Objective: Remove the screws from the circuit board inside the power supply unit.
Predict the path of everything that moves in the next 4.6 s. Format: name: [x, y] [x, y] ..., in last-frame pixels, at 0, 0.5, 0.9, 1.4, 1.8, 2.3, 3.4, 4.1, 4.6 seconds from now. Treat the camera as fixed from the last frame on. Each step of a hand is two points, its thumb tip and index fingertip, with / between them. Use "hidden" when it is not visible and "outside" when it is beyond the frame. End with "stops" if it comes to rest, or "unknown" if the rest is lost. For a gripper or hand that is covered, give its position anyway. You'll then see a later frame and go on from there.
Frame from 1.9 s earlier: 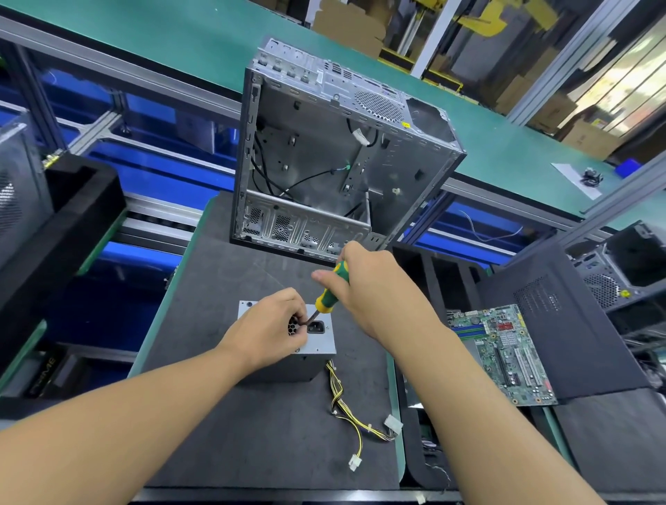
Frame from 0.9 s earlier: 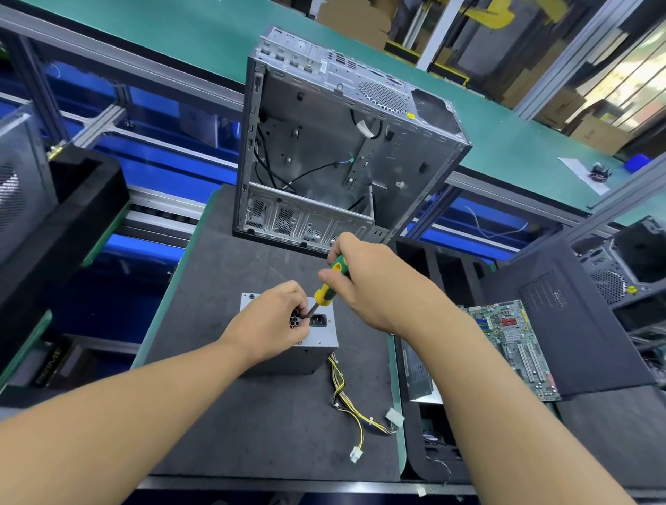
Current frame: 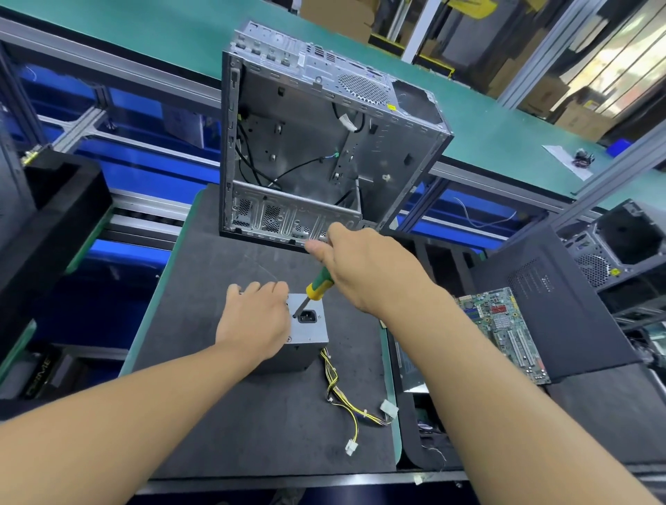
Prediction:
green and yellow screwdriver: [318, 284] [319, 288] [317, 293] [314, 292] [316, 293] [314, 297] [307, 295] [313, 287] [310, 286]
left hand: [275, 306]/[278, 301] [275, 305]/[279, 301] [278, 300]/[278, 302] [278, 302]/[280, 302] [281, 300]/[279, 301] [276, 306]/[278, 302] [277, 304]/[278, 301] [278, 301]/[280, 297] [293, 308]/[307, 307]
right hand: [312, 243]/[341, 252] [331, 253]/[338, 258] [307, 236]/[340, 249] [298, 241]/[330, 252] [306, 247]/[334, 255] [308, 245]/[327, 255] [309, 271]/[311, 251] [313, 261]/[330, 265] [303, 248]/[308, 246]

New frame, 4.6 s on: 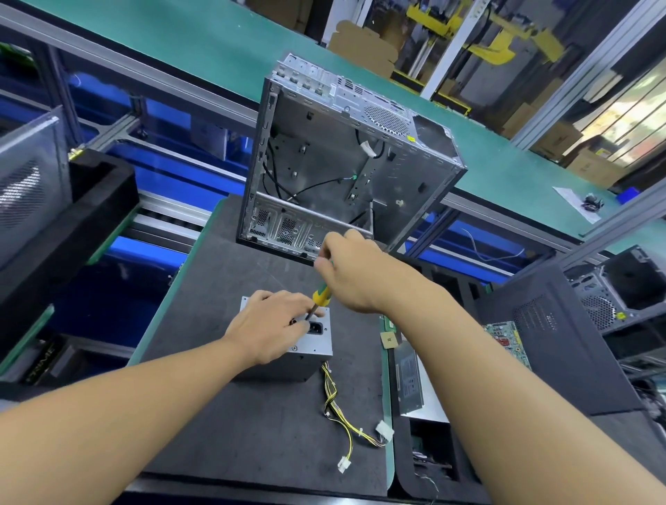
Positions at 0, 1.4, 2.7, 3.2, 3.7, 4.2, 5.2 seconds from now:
green and yellow screwdriver: [323, 296] [319, 285] [314, 289] stops
left hand: [302, 318]/[315, 318] [310, 314]/[304, 313] [302, 317]/[315, 316] [301, 314]/[311, 315] [307, 319]/[308, 311] [308, 325]/[300, 319] [285, 313]/[303, 316]
right hand: [319, 259]/[324, 259] [322, 236]/[330, 248] [312, 257]/[320, 251] [316, 258]/[320, 250] [314, 260]/[315, 248] [304, 237]/[325, 249] [316, 261]/[319, 251]

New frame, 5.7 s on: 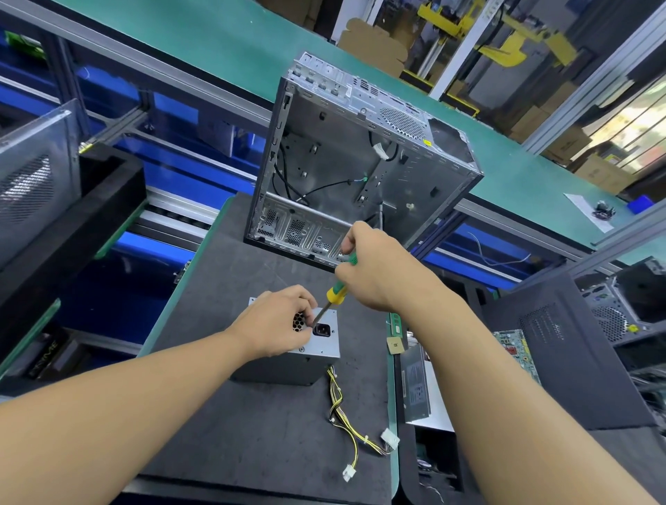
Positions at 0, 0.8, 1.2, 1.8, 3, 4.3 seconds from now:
green and yellow screwdriver: [337, 292] [350, 317] [380, 329] [487, 423] [426, 337] [315, 276]
left hand: [309, 328]/[306, 331] [313, 303]/[295, 327] [338, 318]/[342, 326] [419, 399]/[421, 408] [381, 289]/[370, 311] [289, 299]/[283, 307]
right hand: [342, 262]/[346, 252] [357, 288]/[365, 280] [403, 308]/[402, 305] [510, 395]/[514, 391] [436, 306]/[441, 304] [299, 249]/[309, 256]

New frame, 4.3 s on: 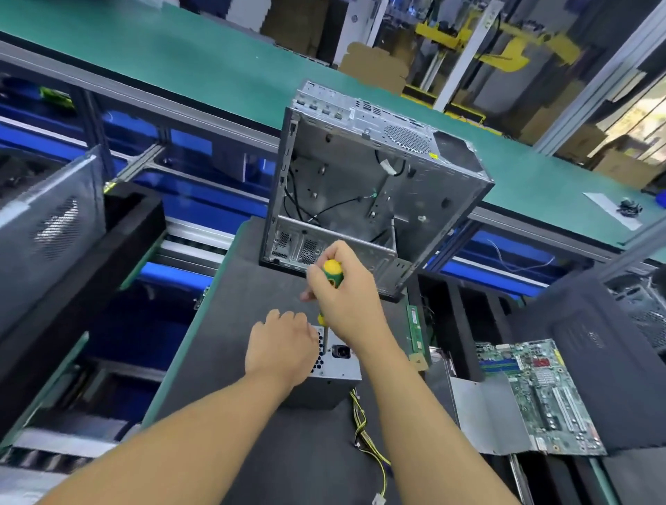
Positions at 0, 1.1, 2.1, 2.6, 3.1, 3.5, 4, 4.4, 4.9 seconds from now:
green and yellow screwdriver: [329, 297] [345, 290] [349, 287] [359, 286] [350, 286] [342, 292] [343, 294] [341, 294] [339, 282]
left hand: [306, 320]/[300, 328] [299, 318]/[296, 336] [298, 319]/[294, 338] [309, 317]/[294, 337] [303, 315]/[294, 337] [302, 315]/[294, 337] [307, 317]/[298, 333] [310, 316]/[306, 334] [327, 337]/[304, 335]
right hand: [312, 271]/[322, 277] [344, 248]/[350, 267] [345, 245]/[353, 266] [364, 243]/[370, 261] [347, 248]/[353, 266] [332, 269]/[338, 280] [322, 288]/[329, 298] [319, 289]/[324, 300] [335, 242]/[341, 261]

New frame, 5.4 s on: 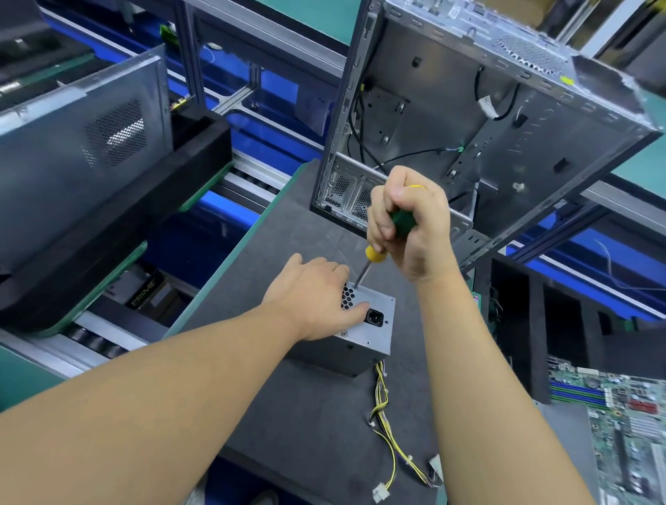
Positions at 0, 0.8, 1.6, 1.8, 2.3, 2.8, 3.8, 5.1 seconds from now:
right hand: [385, 197]/[394, 206] [399, 172]/[395, 186] [385, 156]/[395, 179] [412, 164]/[385, 175] [402, 168]/[397, 179] [385, 159]/[397, 178] [409, 178]/[400, 174] [386, 155]/[400, 174]

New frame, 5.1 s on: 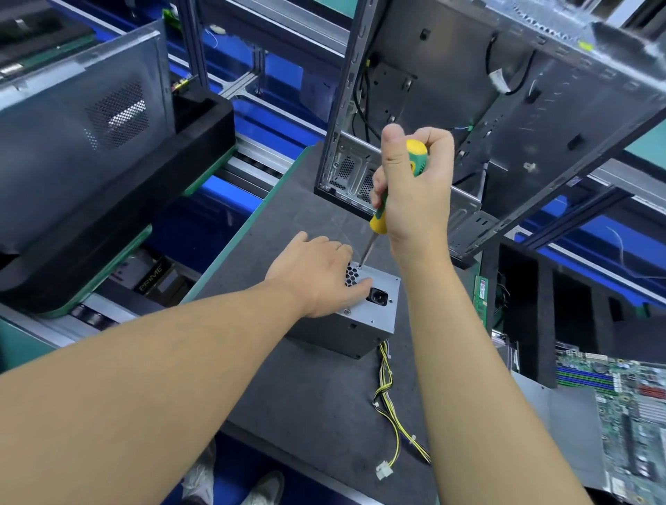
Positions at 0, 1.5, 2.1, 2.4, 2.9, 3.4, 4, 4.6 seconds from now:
green and yellow screwdriver: [387, 206] [390, 202] [388, 205] [398, 199] [386, 198] [386, 206] [368, 201] [390, 202]
right hand: [391, 124]/[406, 146] [409, 130]/[387, 136] [396, 124]/[407, 149] [403, 138]/[393, 142] [402, 144]/[384, 151] [385, 151]/[399, 156] [353, 135]/[362, 158] [399, 135]/[411, 159]

